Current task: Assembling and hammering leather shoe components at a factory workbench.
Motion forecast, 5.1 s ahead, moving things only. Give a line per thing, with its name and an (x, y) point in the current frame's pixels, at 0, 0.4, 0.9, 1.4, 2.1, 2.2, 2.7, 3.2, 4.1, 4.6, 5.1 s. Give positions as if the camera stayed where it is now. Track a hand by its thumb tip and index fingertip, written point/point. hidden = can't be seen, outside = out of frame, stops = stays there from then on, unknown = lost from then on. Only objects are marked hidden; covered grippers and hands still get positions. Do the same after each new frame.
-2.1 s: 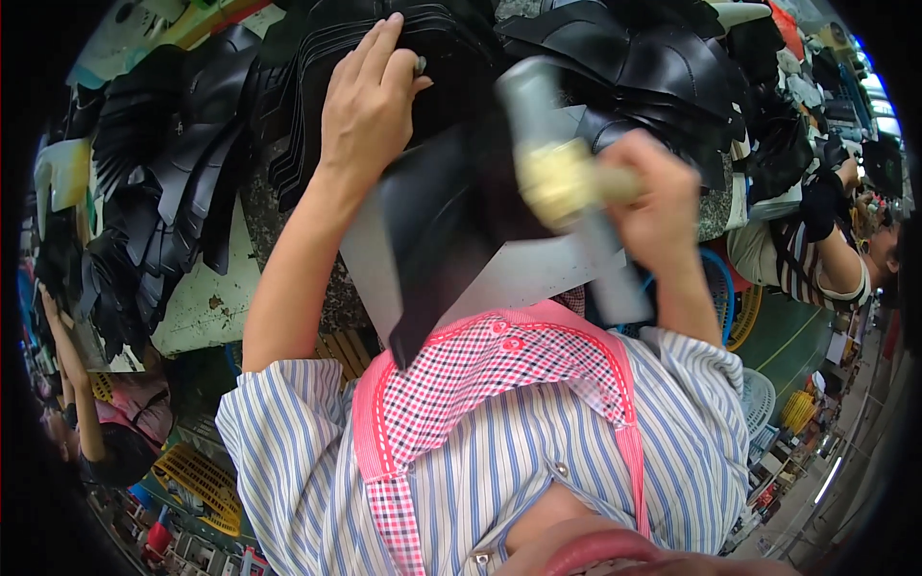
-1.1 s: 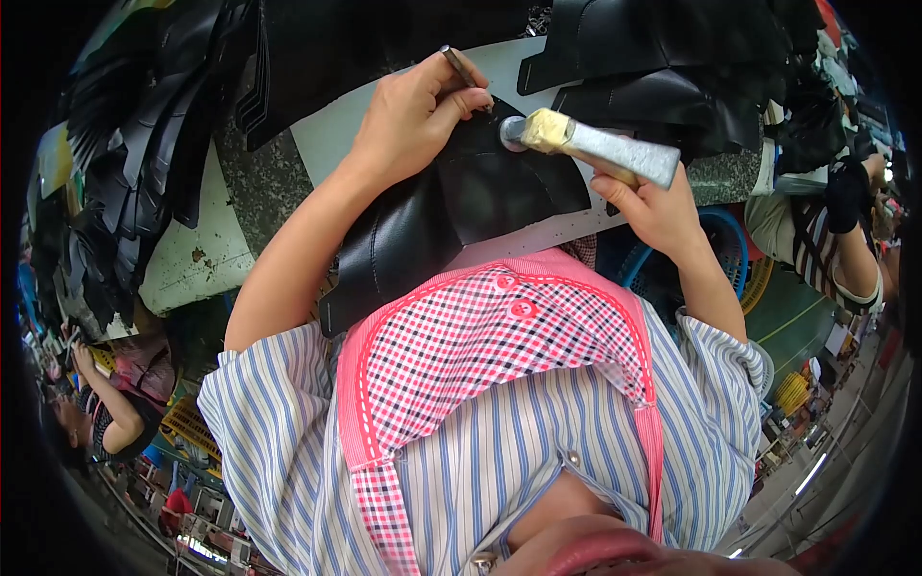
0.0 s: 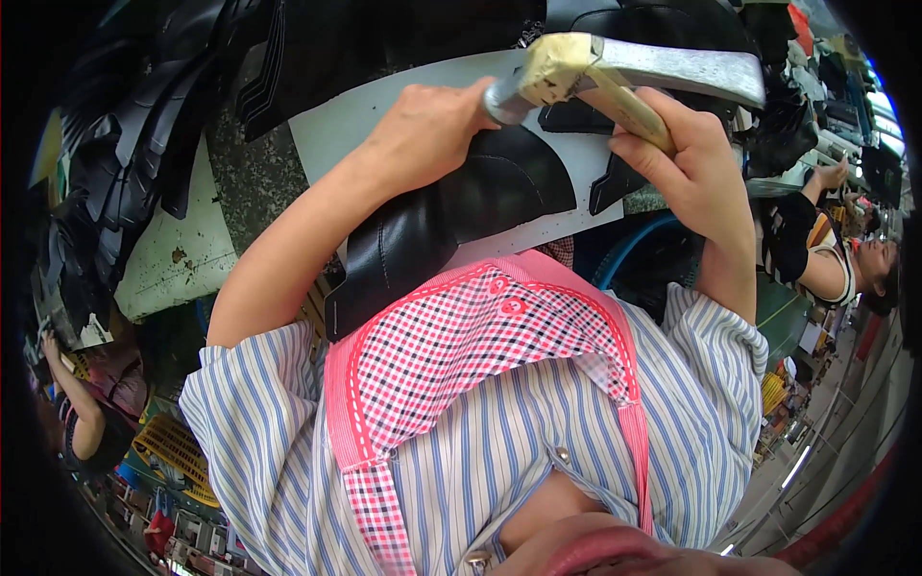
hammer with taped head and wooden handle: (573, 72) (494, 182) (773, 31) (524, 166) (800, 92) (675, 60) (569, 70) (675, 119) (629, 15) (541, 140) (583, 105)
thin metal punch: (478, 35) outside outside (438, 99) (472, 88) (506, 107) (479, 84) (414, 12) outside (461, 96) (469, 77)
black leather shoe upper: (449, 204) (439, 195) (673, 55) hidden hidden hidden hidden hidden hidden hidden hidden
black leather shoe upper: (382, 29) (382, 29) outside (434, 200) (449, 205) (451, 209) (443, 204) (541, 67) (671, 61) hidden hidden
black leather shoe upper: hidden hidden hidden (389, 25) (389, 25) (389, 25) (389, 25) (389, 25) (429, 0) (439, 194) (443, 192)
left hand: (483, 115)/(483, 108) outside (409, 11)/outside (454, 125)/(442, 122) (483, 110)/(480, 102) (484, 116)/(493, 108) (471, 108)/(471, 100) (407, 25)/(399, 12) outside (476, 117)/(467, 105) (483, 98)/(480, 93)
right hand: (619, 149)/(620, 130) (552, 166)/(562, 152) (765, 78)/(784, 78) (586, 204)/(586, 181) (722, 157)/(717, 129) (650, 147)/(659, 121) (607, 148)/(617, 128) (687, 122)/(692, 113) (649, 49)/(662, 47) (588, 181)/(591, 161) (612, 169)/(612, 153)

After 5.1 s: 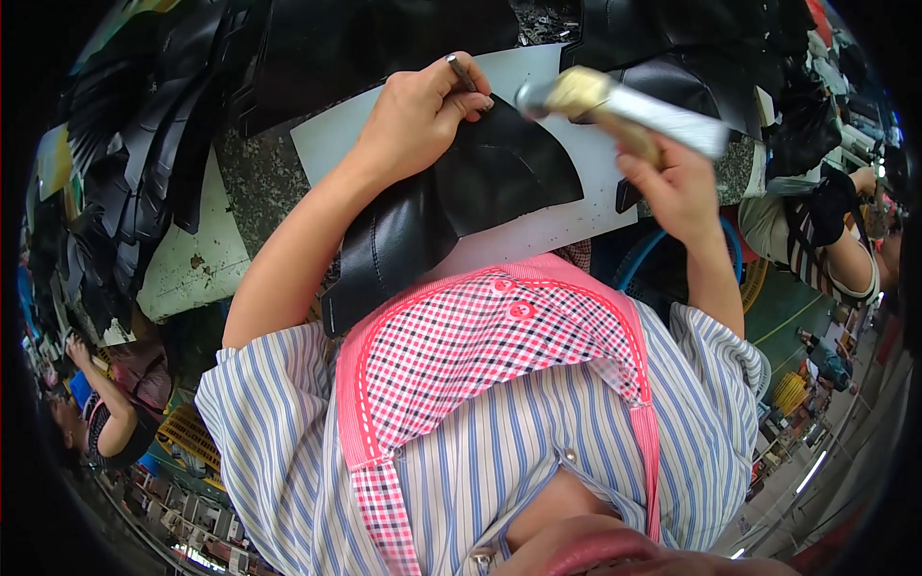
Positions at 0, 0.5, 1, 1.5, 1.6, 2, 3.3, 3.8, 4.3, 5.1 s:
hammer with taped head and wooden handle: (588, 98) (667, 45) (557, 72) (777, 1) (785, 9) (538, 147) (524, 94) (777, 4) (545, 147) (823, 39)
thin metal punch: (464, 76) (470, 68) (414, 11) outside (447, 29) (463, 71) outside outside (465, 72) (478, 66)
black leather shoe upper: (447, 194) (449, 196) (447, 188) (701, 23) hidden hidden hidden hidden hidden hidden
black leather shoe upper: (375, 36) (375, 36) (375, 36) (419, 14) (455, 160) (451, 194) (456, 179) (684, 24) hidden hidden
black leather shoe upper: hidden hidden hidden hidden outside outside outside (437, 19) (448, 195) (461, 189)
left hand: (480, 97)/(477, 92) (474, 92)/(474, 87) (455, 27)/(455, 27) outside (467, 56)/(461, 55) (482, 95)/(474, 81) outside (403, 14)/(383, 16) (487, 99)/(482, 87) (487, 94)/(487, 92)
right hand: (620, 165)/(622, 147) (676, 133)/(680, 109) (582, 142)/(602, 115) (793, 54)/(811, 49) (785, 74)/(800, 63) (581, 189)/(585, 171) (558, 157)/(589, 127) (787, 56)/(802, 54) (581, 196)/(584, 176) (760, 105)/(744, 88)

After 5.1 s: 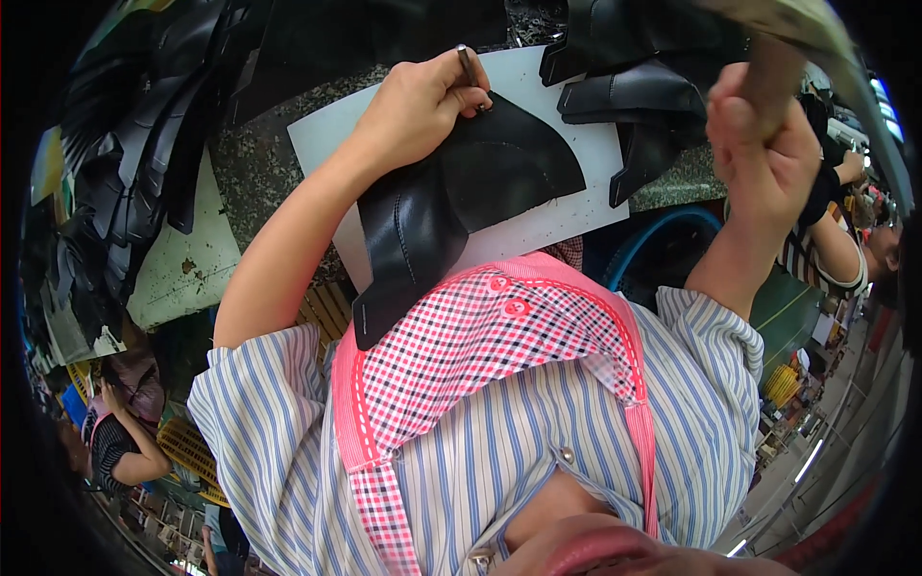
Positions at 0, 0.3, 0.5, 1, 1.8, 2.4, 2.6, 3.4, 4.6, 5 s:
hammer with taped head and wooden handle: (792, 29) (549, 79) (497, 142) (758, 5) (594, 89) (793, 26) (547, 73) (385, 172) (548, 138) (843, 119)
thin metal punch: (468, 69) (450, 58) outside (410, 29) (463, 72) (487, 77) (473, 64) outside (458, 79) (483, 82)
black leather shoe upper: (454, 187) (451, 189) (451, 185) (659, 26) hidden hidden hidden hidden hidden hidden
black leather shoe upper: (375, 32) (375, 32) (375, 32) (453, 102) (442, 191) (454, 191) (453, 190) (370, 204) hidden hidden
black leather shoe upper: hidden hidden hidden hidden hidden hidden hidden (353, 0) (448, 201) (455, 200)
left hand: (478, 95)/(477, 93) (465, 77)/(460, 73) outside (441, 50)/(430, 52) (477, 94)/(475, 84) (485, 101)/(481, 96) (482, 91)/(473, 86) outside (475, 96)/(470, 92) (494, 106)/(479, 97)
right hand: (735, 93)/(720, 79) (601, 138)/(611, 115) (547, 153)/(565, 139) (755, 47)/(772, 50) (611, 155)/(615, 138) (707, 95)/(712, 71) (590, 144)/(593, 101) (458, 161)/(465, 149) (579, 190)/(579, 159) (758, 144)/(730, 112)

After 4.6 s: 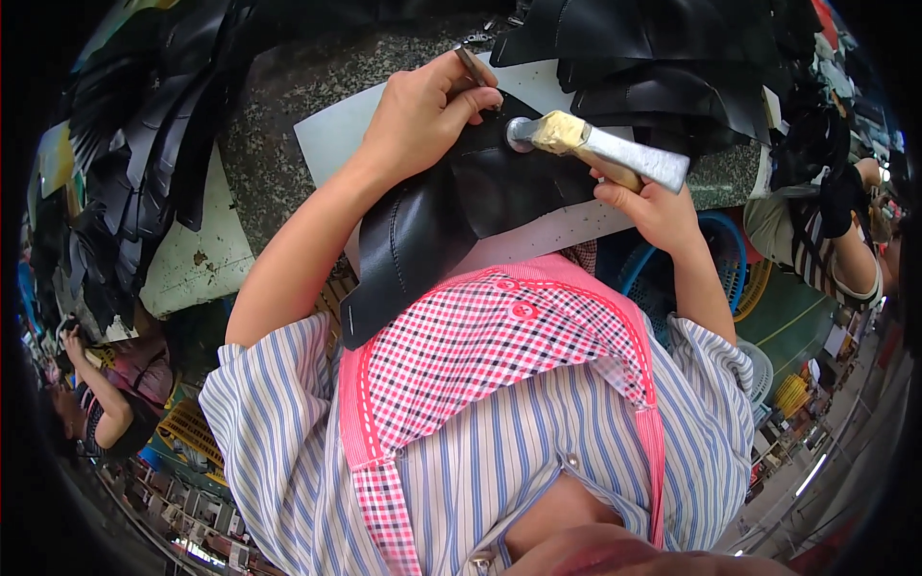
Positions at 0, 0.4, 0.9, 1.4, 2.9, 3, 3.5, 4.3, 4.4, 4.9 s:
hammer with taped head and wooden handle: (568, 137) (880, 150) (666, 79) (672, 49) (552, 141) (558, 128) (837, 84) (528, 106) (482, 157) (754, 10)
thin metal punch: (474, 72) (501, 77) (481, 67) (512, 84) (452, 88) (472, 79) (472, 80) outside outside outside
black leather shoe upper: hidden hidden hidden hidden (435, 196) (443, 198) (446, 199) (440, 187) (437, 192) (677, 27)
left hand: (492, 91)/(487, 86) (511, 102)/(496, 92) (496, 91)/(491, 87) (502, 106)/(505, 98) (468, 105)/(459, 95) (484, 108)/(479, 101) (480, 100)/(476, 93) (454, 10)/(444, 11) outside outside
right hand: (598, 192)/(599, 160) (790, 166)/(762, 126) (669, 168)/(664, 125) (655, 127)/(656, 115) (603, 176)/(601, 146) (592, 177)/(594, 154) (703, 118)/(698, 104) (558, 168)/(582, 121) (535, 165)/(549, 146) (770, 60)/(780, 64)

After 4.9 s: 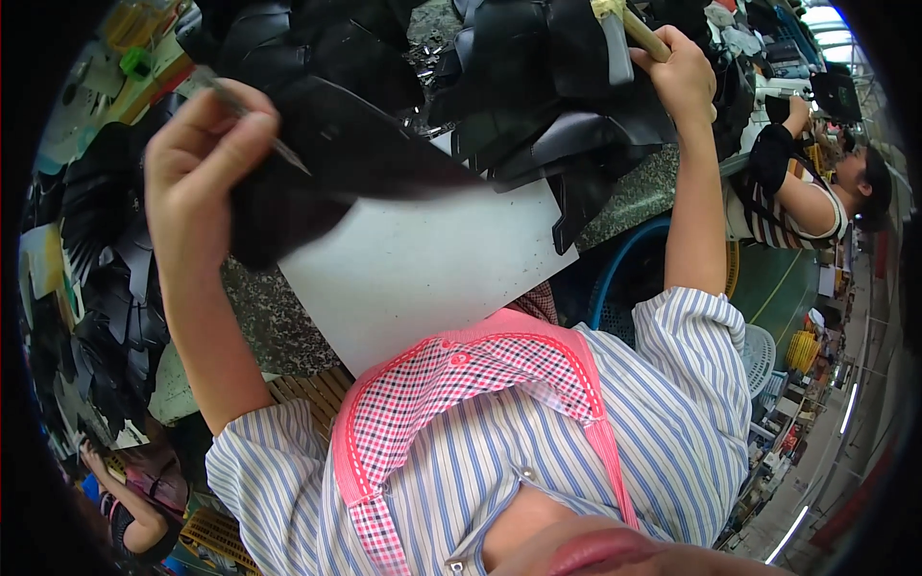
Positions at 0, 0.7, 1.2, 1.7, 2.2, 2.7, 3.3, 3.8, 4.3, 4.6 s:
hammer with taped head and wooden handle: (617, 13) (473, 218) (469, 137) (470, 147) (568, 162) (517, 177) (527, 130) (639, 54) (447, 219) (551, 187)
thin metal punch: (248, 117) (384, 175) (382, 168) (380, 160) (283, 83) (365, 214) (378, 182) (383, 175) (355, 148) (295, 35)
black leather shoe upper: (339, 158) (397, 283) (403, 283) (402, 277) (437, 147) hidden hidden hidden hidden hidden
black leather shoe upper: hidden hidden hidden hidden (305, 149) (392, 293) (397, 293) (409, 286) (399, 281) (410, 189)
left hand: (268, 120)/(266, 115) (401, 189)/(395, 179) (414, 194)/(409, 188) (398, 175)/(390, 169) (304, 109)/(293, 100) (384, 227)/(371, 222) (395, 200)/(387, 191) (395, 196)/(393, 192) (370, 146)/(370, 154) (311, 44)/(302, 31)
right hand: (645, 54)/(656, 53) (507, 250)/(507, 224) (517, 199)/(513, 169) (514, 199)/(519, 177) (567, 142)/(585, 130) (548, 194)/(548, 173) (541, 198)/(538, 179) (574, 166)/(585, 144) (482, 236)/(493, 213) (554, 174)/(563, 161)

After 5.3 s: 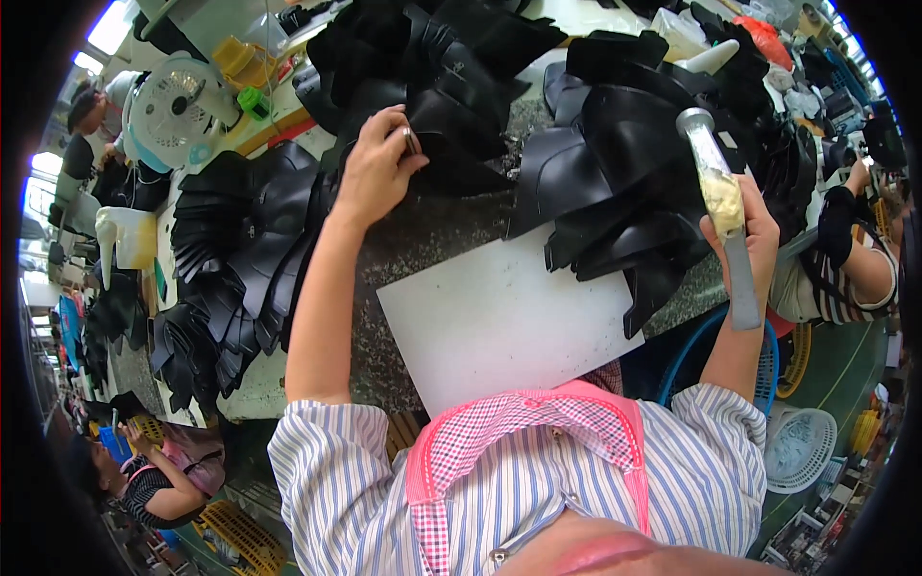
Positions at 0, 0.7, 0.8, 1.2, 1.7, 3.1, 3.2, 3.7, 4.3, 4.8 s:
hammer with taped head and wooden handle: (723, 203) (565, 284) (568, 286) (699, 194) (538, 229) (562, 301) (561, 299) (743, 224) (541, 234) (551, 334)
thin metal punch: (411, 141) (493, 253) (484, 250) (520, 260) hidden (489, 252) (487, 250) (515, 251) (497, 237) (414, 72)
black leather shoe upper: (425, 144) (489, 342) (487, 344) (495, 344) (495, 341) hidden hidden hidden hidden hidden
black leather shoe upper: hidden hidden hidden hidden hidden (492, 344) (491, 342) (497, 342) (493, 344) (475, 326)
left hand: (419, 158)/(411, 148) (506, 269)/(502, 262) (500, 267)/(497, 261) (507, 274)/(512, 268) (506, 273)/(504, 261) (504, 273)/(502, 265) (502, 265)/(500, 258) (516, 268)/(511, 262) (508, 275)/(502, 266) (433, 85)/(425, 85)
right hand: (696, 214)/(717, 177) (593, 319)/(590, 298) (599, 322)/(593, 299) (646, 279)/(638, 260) (582, 279)/(576, 250) (596, 329)/(597, 312) (591, 328)/(594, 314) (638, 282)/(642, 267) (584, 284)/(572, 253) (583, 315)/(586, 307)

